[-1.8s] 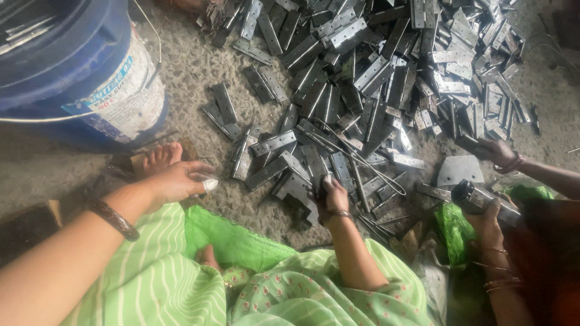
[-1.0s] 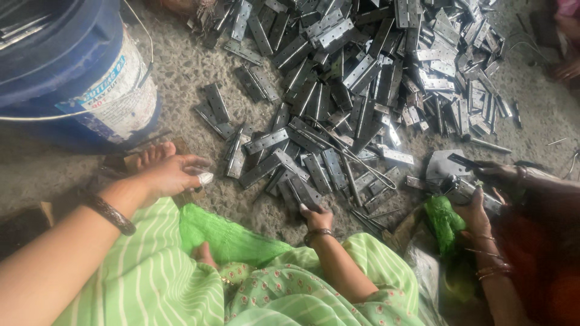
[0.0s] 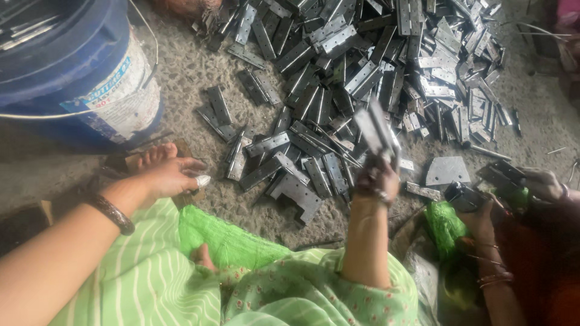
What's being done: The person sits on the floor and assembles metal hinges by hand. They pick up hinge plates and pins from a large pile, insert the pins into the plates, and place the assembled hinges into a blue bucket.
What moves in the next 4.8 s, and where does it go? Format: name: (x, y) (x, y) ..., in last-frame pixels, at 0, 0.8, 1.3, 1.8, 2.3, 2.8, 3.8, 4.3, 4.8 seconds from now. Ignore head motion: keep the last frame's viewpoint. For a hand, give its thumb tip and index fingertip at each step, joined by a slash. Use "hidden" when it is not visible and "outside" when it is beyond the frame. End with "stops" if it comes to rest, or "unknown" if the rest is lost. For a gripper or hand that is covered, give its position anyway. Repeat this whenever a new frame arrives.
steel hinge: (317, 177) (318, 175) (334, 169) (353, 179) (301, 187) (316, 187) (454, 143) hidden hidden
steel hinge: (335, 172) (335, 172) (335, 172) (335, 172) (335, 172) (335, 172) (335, 172) (346, 166) (340, 170)
right hand: (381, 155)/(388, 146) (321, 193)/(329, 180) (335, 177)/(335, 174) (360, 202)/(355, 182) (303, 214)/(306, 200) (333, 204)/(329, 189) (428, 172)/(424, 166) (337, 159)/(344, 144) (335, 187)/(345, 178)

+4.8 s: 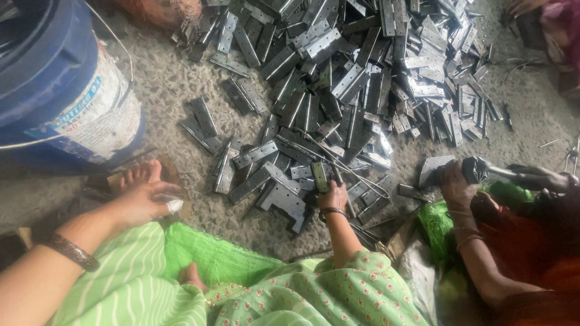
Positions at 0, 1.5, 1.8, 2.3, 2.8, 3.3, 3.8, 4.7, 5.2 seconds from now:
steel hinge: (324, 177) (312, 203) (308, 202) (209, 102) hidden hidden hidden hidden hidden
steel hinge: (250, 185) (250, 185) (250, 185) (250, 185) (250, 185) (257, 190) (290, 208) (305, 204) (387, 148)
left hand: (177, 207)/(180, 191) (179, 210)/(181, 189) (178, 207)/(179, 187) (180, 210)/(183, 188) (178, 212)/(181, 195) (178, 211)/(179, 192) (188, 212)/(189, 190) (182, 209)/(189, 187) (183, 203)/(185, 186)
right hand: (320, 194)/(330, 184) (305, 203)/(312, 201) (321, 193)/(324, 193) (264, 218)/(253, 203) (261, 202)/(253, 170) (275, 189)/(273, 186) (292, 217)/(291, 215) (310, 201)/(301, 185) (393, 170)/(387, 166)

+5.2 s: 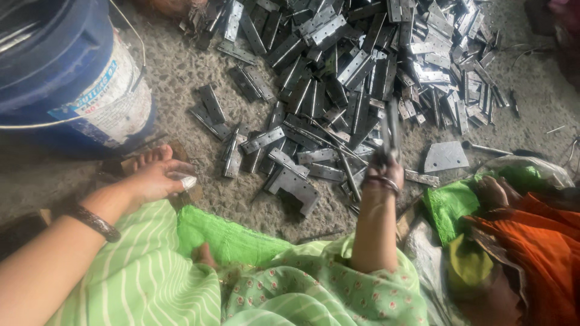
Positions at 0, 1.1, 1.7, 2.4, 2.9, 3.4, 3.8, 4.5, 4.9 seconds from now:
steel hinge: (316, 156) (315, 162) (294, 194) (293, 195) (294, 193) (368, 148) hidden hidden hidden
steel hinge: (288, 163) (288, 163) (288, 163) (288, 163) (288, 163) (288, 163) (287, 165) (285, 168) (299, 172)
left hand: (192, 186)/(193, 171) (184, 196)/(186, 181) (192, 197)/(192, 178) (189, 197)/(192, 176) (190, 196)/(190, 175) (192, 188)/(193, 170) (192, 191)/(192, 167) (186, 194)/(187, 173) (190, 196)/(191, 170)
right hand: (396, 153)/(390, 150) (328, 187)/(330, 180) (297, 202)/(293, 208) (289, 210)/(289, 206) (301, 207)/(302, 207) (370, 164)/(365, 162) (244, 140)/(259, 104) (294, 176)/(294, 169) (308, 185)/(301, 180)

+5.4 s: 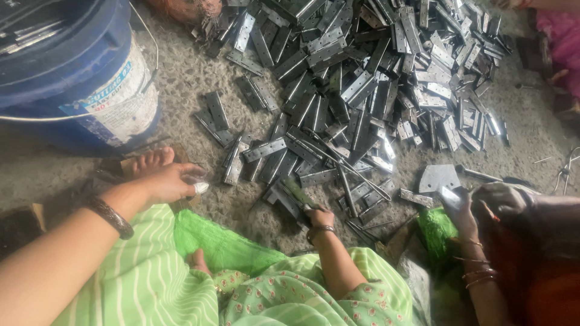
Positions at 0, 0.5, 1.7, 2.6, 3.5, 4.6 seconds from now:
steel hinge: (295, 195) (405, 93) hidden hidden hidden hidden
steel hinge: (319, 177) (319, 177) (334, 157) (292, 188) (302, 195) hidden
right hand: (306, 204)/(307, 200) (392, 131)/(396, 128) (331, 171)/(335, 160) (303, 207)/(305, 197) (313, 197)/(318, 193) (309, 145)/(309, 135)

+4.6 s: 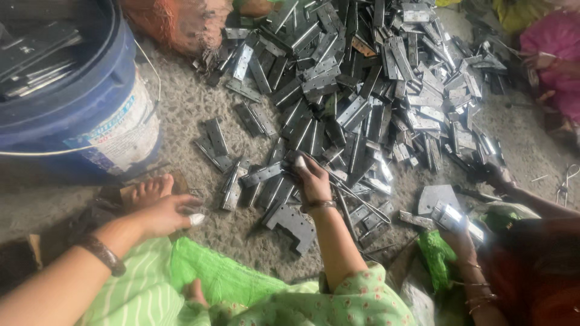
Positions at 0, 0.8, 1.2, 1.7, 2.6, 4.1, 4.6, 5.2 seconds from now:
steel hinge: (301, 164) (305, 160) (321, 190) (359, 192) hidden hidden hidden hidden
steel hinge: hidden hidden (304, 179) (304, 179) (310, 173) (381, 178) hidden hidden
shiny steel hinge: (233, 188) (233, 188) (233, 188) (233, 188) (233, 188) (233, 188) (235, 182) (251, 171)
right hand: (300, 161)/(299, 150) (322, 159)/(325, 156) (325, 192)/(315, 182) (375, 204)/(378, 200) (308, 185)/(322, 180) (380, 182)/(374, 175) (227, 172)/(234, 163) (251, 181)/(256, 176)

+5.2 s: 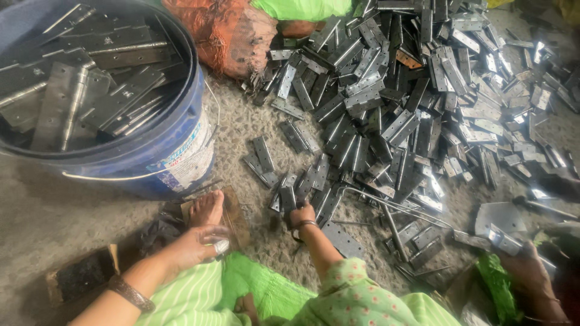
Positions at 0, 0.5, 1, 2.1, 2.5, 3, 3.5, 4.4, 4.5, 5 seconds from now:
shiny steel hinge: (288, 197) (335, 230) (342, 249) hidden hidden hidden hidden hidden hidden hidden
dark steel hinge: (307, 183) (307, 183) (307, 183) (305, 192) (293, 202) (341, 242) (330, 235) stops
left hand: (227, 247)/(231, 236) (233, 240)/(236, 224) (239, 241)/(240, 221) (220, 205)/(213, 195) (229, 239)/(228, 210) (228, 251)/(234, 231) (235, 247)/(239, 228) stops
right hand: (289, 207)/(293, 202) (335, 244)/(331, 240) (353, 257)/(351, 253) (299, 206)/(293, 191) (294, 196)/(296, 185) (346, 247)/(339, 243) (341, 254)/(340, 244) (331, 258)/(326, 253) (329, 262)/(327, 252) (330, 259)/(334, 244)

